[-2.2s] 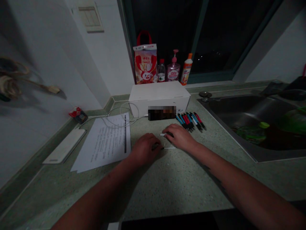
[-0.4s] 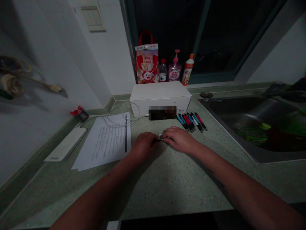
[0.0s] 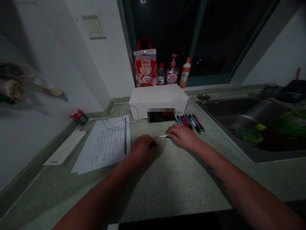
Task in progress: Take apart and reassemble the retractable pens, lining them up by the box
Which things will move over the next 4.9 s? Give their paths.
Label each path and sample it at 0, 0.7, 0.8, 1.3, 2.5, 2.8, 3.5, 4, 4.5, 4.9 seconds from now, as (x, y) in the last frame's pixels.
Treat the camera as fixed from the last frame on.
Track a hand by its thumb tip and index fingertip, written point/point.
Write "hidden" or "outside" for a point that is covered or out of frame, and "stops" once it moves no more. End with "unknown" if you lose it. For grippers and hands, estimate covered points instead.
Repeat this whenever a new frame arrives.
black pen grip section: (154, 144) (154, 146) (154, 146) (154, 146) (156, 140) (160, 138) (161, 137) (162, 138) stops
left hand: (153, 145)/(155, 145) (151, 142)/(152, 143) (151, 142)/(153, 143) (151, 141)/(153, 142) (155, 142)/(157, 141) (154, 140)/(155, 142) (154, 139)/(155, 142) (154, 139)/(156, 141) (155, 138)/(154, 141) (149, 136)/(150, 138)
right hand: (169, 134)/(168, 136) (169, 138)/(169, 139) (169, 140)/(168, 141) (166, 141)/(166, 143) (161, 139)/(161, 142) (162, 135)/(163, 143) (160, 139)/(158, 138) (161, 141)/(157, 139) (160, 141)/(159, 139) (160, 144)/(159, 142)

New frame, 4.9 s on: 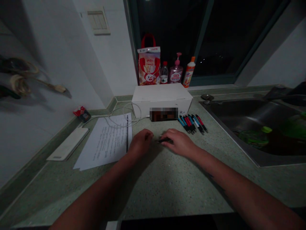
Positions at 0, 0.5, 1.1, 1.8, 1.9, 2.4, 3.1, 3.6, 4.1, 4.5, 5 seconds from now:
black pen grip section: (164, 139) (166, 147) (164, 139) (163, 138) (161, 138) (161, 137) (161, 136) (162, 136) (162, 136) (164, 139) (169, 150)
left hand: (151, 135)/(152, 137) (148, 141)/(152, 139) (157, 141)/(158, 140) (159, 140)/(158, 139) (159, 140)/(158, 139) (158, 138)/(157, 138) (158, 137)/(157, 137) (158, 137)/(156, 137) (157, 137)/(156, 138) (159, 141)/(159, 143) (156, 141)/(157, 141)
right hand: (163, 144)/(161, 141) (163, 151)/(162, 148) (164, 142)/(163, 140) (163, 140)/(161, 138) (163, 139)/(161, 140) (163, 138)/(162, 140) (163, 138)/(162, 134) (163, 138)/(162, 136) (163, 138)/(163, 137) (164, 136)/(165, 141) (168, 140)/(167, 141)

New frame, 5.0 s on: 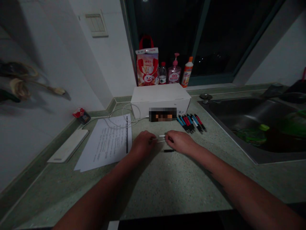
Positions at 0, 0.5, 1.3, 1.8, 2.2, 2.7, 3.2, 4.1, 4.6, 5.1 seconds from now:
white pen barrel: (162, 135) (162, 135) (162, 135) (162, 135) (164, 137) (163, 136) (171, 126) (169, 129) (164, 133) (171, 125)
thin pen refill: (161, 142) (161, 141) (162, 141) (163, 142) (163, 142) (163, 142) (163, 142) (160, 133) (160, 134) (167, 119)
left hand: (155, 141)/(156, 141) (151, 141)/(153, 144) (157, 141)/(159, 141) (158, 140)/(159, 141) (154, 138)/(156, 140) (155, 136)/(157, 136) (156, 141)/(157, 143) (152, 133)/(153, 136) (154, 135)/(157, 136) (166, 148)/(167, 139)
right hand: (168, 140)/(167, 141) (168, 139)/(168, 141) (166, 138)/(165, 139) (166, 136)/(165, 134) (167, 136)/(166, 136) (165, 137)/(164, 136) (171, 127)/(170, 126) (169, 130)/(167, 129) (164, 135)/(162, 134) (170, 128)/(167, 120)

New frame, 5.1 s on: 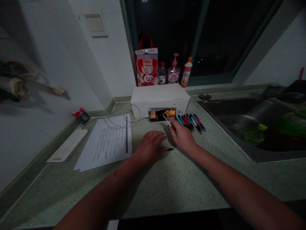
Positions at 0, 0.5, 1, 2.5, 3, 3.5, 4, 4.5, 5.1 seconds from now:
white pen barrel: (170, 125) (166, 127) (165, 129) (162, 136) (166, 138) (163, 139) (163, 136) stops
black pen grip section: (169, 149) (153, 132) (152, 132) (155, 137) (156, 137) (157, 139) (158, 137) stops
thin pen refill: (166, 119) (162, 128) (160, 129) hidden hidden hidden hidden hidden hidden
left hand: (165, 148)/(166, 138) (152, 135)/(156, 130) (152, 134)/(156, 129) (155, 138)/(157, 137) (155, 140)/(158, 138) (155, 140)/(159, 139) (155, 136)/(156, 136) stops
right hand: (170, 128)/(166, 120) (172, 130)/(164, 127) (172, 131)/(163, 128) (162, 137)/(160, 138) (162, 140)/(161, 138) (163, 138)/(164, 144) (163, 136)/(162, 140) (164, 135)/(163, 138) (163, 136)/(162, 137)

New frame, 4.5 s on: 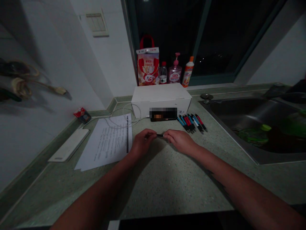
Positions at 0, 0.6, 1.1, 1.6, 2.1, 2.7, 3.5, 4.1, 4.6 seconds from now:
white pen barrel: (165, 135) (164, 135) (164, 136) (163, 137) (165, 135) (167, 135) (167, 134) (202, 113) hidden
black pen grip section: (160, 135) (159, 135) (159, 136) (159, 137) (157, 135) (166, 146) (165, 144) hidden hidden
left hand: (155, 135)/(155, 134) (157, 136)/(156, 135) (157, 136)/(157, 136) (156, 136)/(157, 137) (154, 136)/(156, 135) (165, 152)/(164, 152) (164, 151)/(163, 150) (162, 147)/(166, 140) (162, 146)/(165, 140)
right hand: (165, 136)/(164, 138) (164, 136)/(163, 137) (163, 137)/(163, 138) (163, 137)/(163, 138) (166, 133)/(165, 134) (166, 128)/(170, 125) (166, 129)/(167, 121) (203, 117)/(202, 111) (182, 122)/(194, 114)

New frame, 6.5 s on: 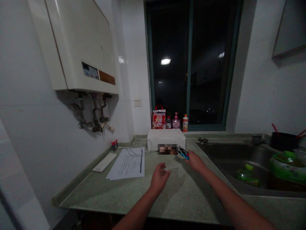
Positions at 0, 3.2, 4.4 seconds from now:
bunch of colored retractable pens: (184, 154) (161, 159) (157, 150)
left hand: (168, 171)/(166, 164) (167, 160)/(164, 158) (163, 159)/(161, 161)
right hand: (186, 160)/(184, 156) (160, 149)/(160, 152) (168, 161)/(167, 156)

